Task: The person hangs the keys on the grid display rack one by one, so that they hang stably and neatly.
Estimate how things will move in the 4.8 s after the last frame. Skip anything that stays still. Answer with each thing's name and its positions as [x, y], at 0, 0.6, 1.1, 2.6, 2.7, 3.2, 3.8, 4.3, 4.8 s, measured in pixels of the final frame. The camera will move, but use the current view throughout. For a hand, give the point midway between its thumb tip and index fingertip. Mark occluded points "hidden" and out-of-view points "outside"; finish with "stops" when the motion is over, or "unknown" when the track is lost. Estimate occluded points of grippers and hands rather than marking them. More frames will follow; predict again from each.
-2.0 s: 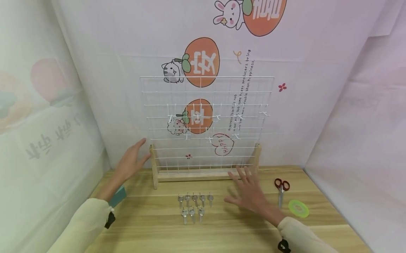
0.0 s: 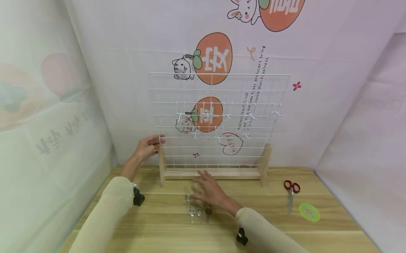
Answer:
silver key with ring: [188, 199] [187, 199] [187, 202] [183, 141] [183, 138] [179, 132] [181, 129] stops
right hand: [195, 189] [190, 196] [189, 195] [187, 134] [187, 129] [183, 122] [186, 125] [194, 142] [200, 159]

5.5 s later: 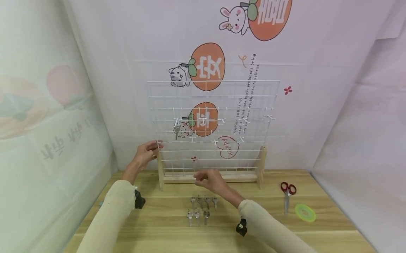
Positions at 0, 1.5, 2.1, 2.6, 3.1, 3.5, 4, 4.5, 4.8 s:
silver key with ring: [193, 201] [193, 200] [191, 198] [191, 183] [196, 161] [202, 145] [204, 130] stops
right hand: [199, 181] [196, 194] [194, 190] [194, 177] [200, 155] [207, 139] [208, 124] stops

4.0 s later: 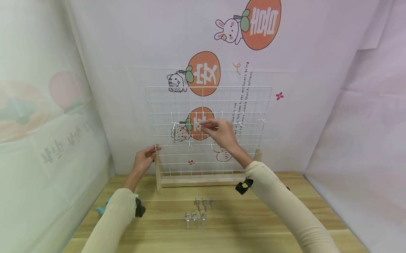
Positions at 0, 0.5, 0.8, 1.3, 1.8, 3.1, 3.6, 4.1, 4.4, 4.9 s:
silver key with ring: [197, 204] [197, 204] [197, 204] [197, 204] [197, 204] [197, 201] [198, 201] [199, 193] [203, 183] [211, 171]
right hand: [205, 127] [205, 127] [205, 128] [205, 147] [204, 169] [200, 197] [201, 197] [203, 187] [206, 179] [215, 165]

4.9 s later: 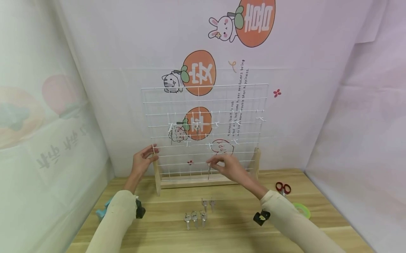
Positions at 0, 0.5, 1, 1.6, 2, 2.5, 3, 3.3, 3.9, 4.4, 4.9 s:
silver key with ring: [209, 171] [218, 149] [219, 133] stops
right hand: [213, 165] [222, 142] [224, 127] [222, 126] [223, 130] [221, 143] [218, 160] [216, 170] [211, 188] [206, 195] [205, 198]

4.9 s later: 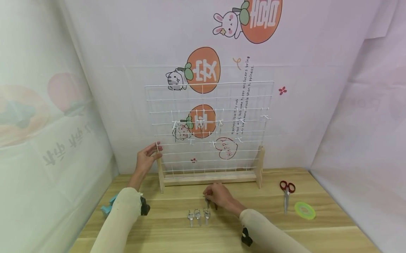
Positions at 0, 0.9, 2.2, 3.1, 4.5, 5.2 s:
silver key with ring: [207, 202] [213, 191] [236, 155] [246, 130] [242, 129] [242, 129]
right hand: [209, 196] [217, 183] [241, 150] [251, 122] [240, 150] [229, 177]

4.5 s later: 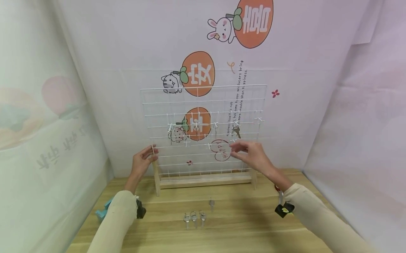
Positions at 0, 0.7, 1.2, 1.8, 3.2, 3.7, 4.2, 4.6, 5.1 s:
silver key with ring: [212, 204] [212, 204] [212, 204] [212, 202] [241, 184] [255, 162] [259, 144] [262, 128] [260, 126]
right hand: [235, 151] [224, 178] [219, 191] [215, 198] [245, 179] [260, 157] [264, 137] [269, 122] [267, 120]

